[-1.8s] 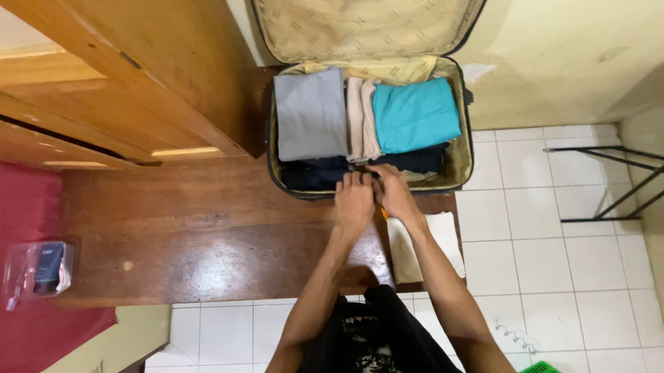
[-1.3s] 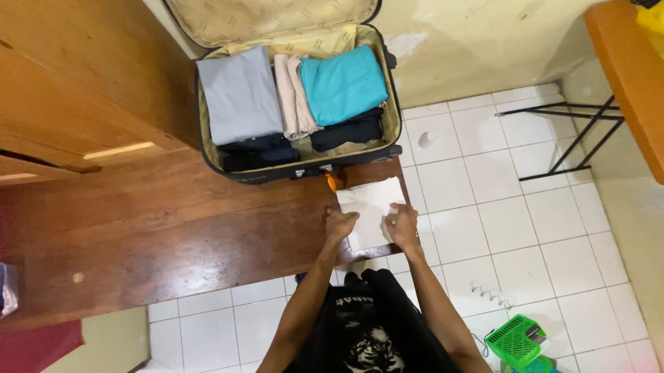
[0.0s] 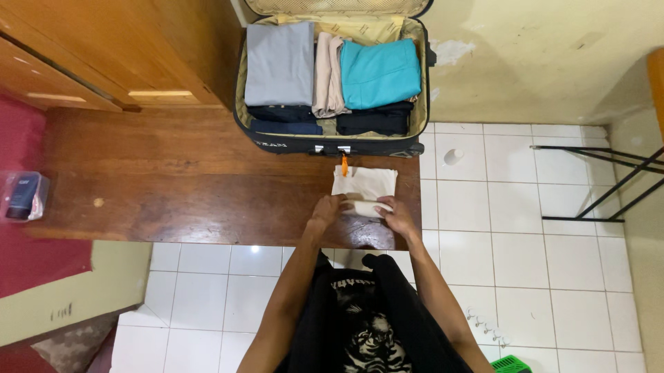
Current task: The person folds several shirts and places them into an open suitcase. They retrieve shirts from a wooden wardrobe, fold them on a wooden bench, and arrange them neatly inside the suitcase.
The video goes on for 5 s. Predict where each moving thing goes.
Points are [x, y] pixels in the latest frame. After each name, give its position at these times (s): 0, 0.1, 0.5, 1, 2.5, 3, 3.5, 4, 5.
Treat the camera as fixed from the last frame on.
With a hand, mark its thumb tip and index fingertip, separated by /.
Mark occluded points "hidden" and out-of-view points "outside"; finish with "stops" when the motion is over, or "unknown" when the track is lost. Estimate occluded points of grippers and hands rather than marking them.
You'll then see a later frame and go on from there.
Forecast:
white shirt: [364, 193] [365, 192] [363, 187] [364, 186] [339, 190] [302, 127] [281, 85] [287, 108] [280, 95]
left hand: [350, 204]/[348, 198] [353, 201]/[346, 196] [352, 200]/[354, 190] [362, 198]/[356, 185] [341, 209]/[341, 179] [307, 140]/[306, 119] [272, 87]/[285, 71] [276, 106]/[279, 105] [288, 117]/[285, 118]
right hand: [376, 208]/[377, 201] [377, 206]/[381, 197] [367, 210]/[368, 195] [373, 205]/[372, 190] [342, 206]/[354, 177] [310, 149]/[324, 117] [298, 100]/[291, 70] [296, 116]/[294, 97] [293, 111]/[304, 111]

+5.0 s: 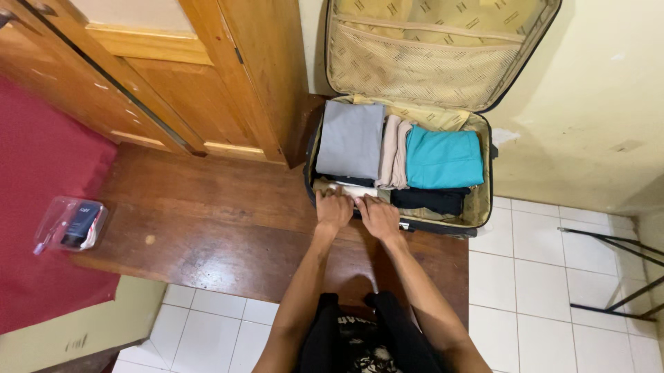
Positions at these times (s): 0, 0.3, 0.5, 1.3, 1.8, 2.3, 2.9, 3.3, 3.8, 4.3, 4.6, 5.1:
wooden wardrobe door with beige panel: [166, 62] [166, 62] [166, 62] [166, 62] [166, 62] [166, 62] [166, 62] [166, 62] [166, 62] [166, 62] outside outside
left hand: [349, 200]/[343, 199] [350, 202]/[346, 192] [340, 217]/[343, 191] [255, 264]/[257, 270] [181, 239]/[183, 236] [156, 195]/[159, 210] [140, 126]/[150, 123] [124, 55]/[116, 27] [76, 10]/outside [63, 7]/outside outside outside/[18, 35]
right hand: [359, 200]/[365, 198] [369, 216]/[375, 200] [379, 226]/[383, 198] [290, 256]/[290, 247] [231, 237]/[233, 228] [199, 197]/[203, 191] [160, 140]/[164, 129] [122, 35]/[133, 11] outside outside outside [14, 37]/[41, 35]

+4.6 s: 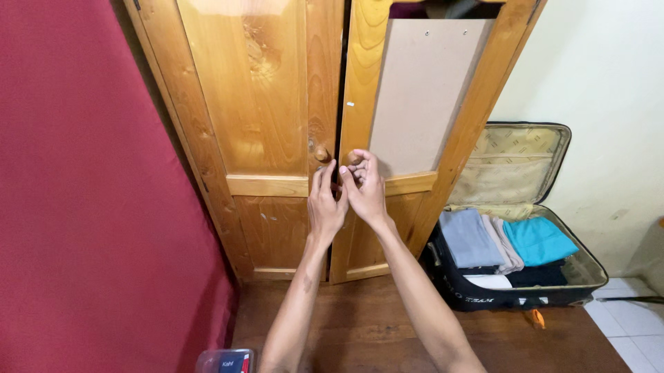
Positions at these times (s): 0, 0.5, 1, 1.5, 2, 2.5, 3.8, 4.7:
wooden wardrobe door with beige panel: [413, 130] [448, 136] [504, 158] [528, 178] [538, 184] stops
maroon shirt: hidden [392, 32] [392, 32] [392, 32] [392, 32] [392, 32] [382, 28] [396, 91]
left hand: [346, 185]/[332, 161] [385, 201]/[384, 203] [457, 241]/[448, 240] [528, 275]/[541, 256] [495, 266]/[510, 257] [412, 212]/[417, 202] [375, 52]/[373, 42] [394, 143]/[395, 107]
right hand: [344, 169]/[355, 152] [392, 204]/[410, 198] [465, 254]/[477, 241] [539, 262]/[558, 254] [499, 257]/[514, 248] [417, 214]/[423, 199] [385, 53]/[399, 31] [432, 127]/[437, 113]

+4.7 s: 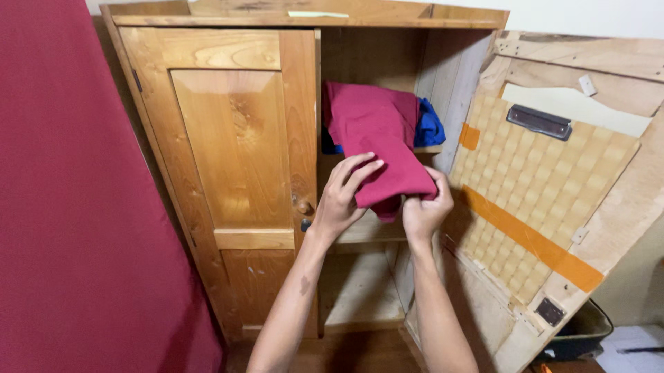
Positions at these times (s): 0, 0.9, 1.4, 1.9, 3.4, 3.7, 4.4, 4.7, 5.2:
maroon shirt: [379, 150] [365, 345] outside outside outside outside outside [379, 366] outside
left hand: [379, 198]/[378, 167] [379, 311]/[369, 300] [396, 352]/[391, 340] outside/[406, 358] [335, 362]/[324, 342] outside/[360, 365] [373, 344]/[365, 339] [379, 335]/[373, 334] outside/[253, 369]
right hand: [415, 181]/[419, 169] [364, 345]/[405, 317] [424, 347]/[424, 346] outside/[415, 346] [379, 362]/[369, 341] [384, 369]/[372, 356] outside outside/[384, 363] outside

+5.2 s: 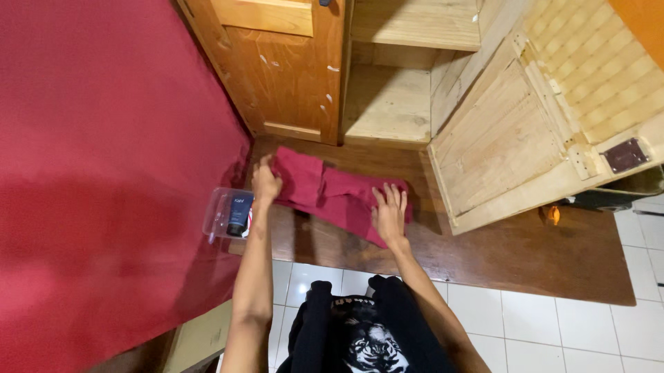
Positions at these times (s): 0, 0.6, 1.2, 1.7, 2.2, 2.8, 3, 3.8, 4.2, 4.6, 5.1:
maroon shirt: [337, 195] [340, 203] [351, 213] [356, 216] [355, 217] [357, 218] [359, 218] [359, 216] [351, 221] [358, 214] [346, 215]
left hand: [282, 171]/[274, 159] [319, 239]/[315, 217] [362, 240]/[357, 223] [358, 215]/[349, 220] [380, 236]/[389, 211] [387, 234]/[397, 212] [388, 223]/[389, 212] [383, 221]/[394, 202] [354, 228]/[358, 219] [344, 223]/[346, 212] [324, 218]/[327, 210]
right hand: [375, 209]/[375, 189] [382, 240]/[385, 223] [407, 216]/[415, 221] [402, 254]/[405, 254] [403, 235]/[408, 233] [407, 241]/[410, 238] [414, 240]/[415, 232] [404, 217]/[404, 214] [395, 225]/[400, 221] [391, 217]/[395, 206] [373, 225]/[373, 220]

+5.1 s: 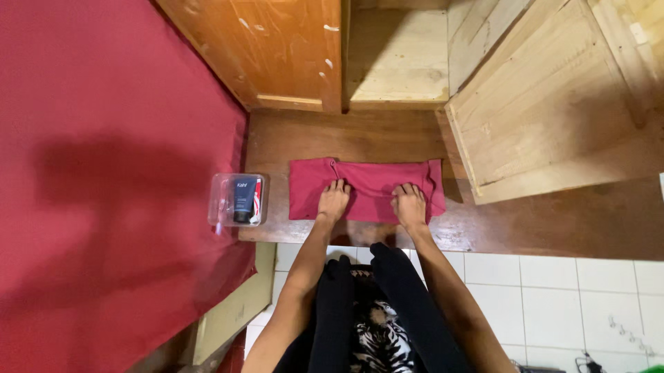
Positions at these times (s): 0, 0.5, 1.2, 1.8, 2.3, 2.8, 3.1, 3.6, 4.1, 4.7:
maroon shirt: [366, 190] [368, 194] [375, 190] [382, 194] [390, 200] [393, 181] [390, 187] [386, 184] [387, 183] [397, 180]
left hand: [343, 194]/[345, 185] [322, 187]/[312, 173] [319, 183]/[307, 166] [321, 181]/[331, 174] [333, 197]/[339, 191] [335, 208]/[346, 200] [338, 214]/[349, 209] [350, 196]/[348, 184] [347, 214]/[370, 199] [370, 211]/[386, 191]
right hand: [396, 199]/[395, 194] [387, 207]/[392, 196] [307, 211]/[322, 189] [331, 209]/[338, 210] [322, 227]/[339, 210] [351, 232]/[361, 212] [354, 235]/[365, 221] [356, 219]/[374, 213] [359, 224]/[377, 209] [374, 216]/[392, 201]

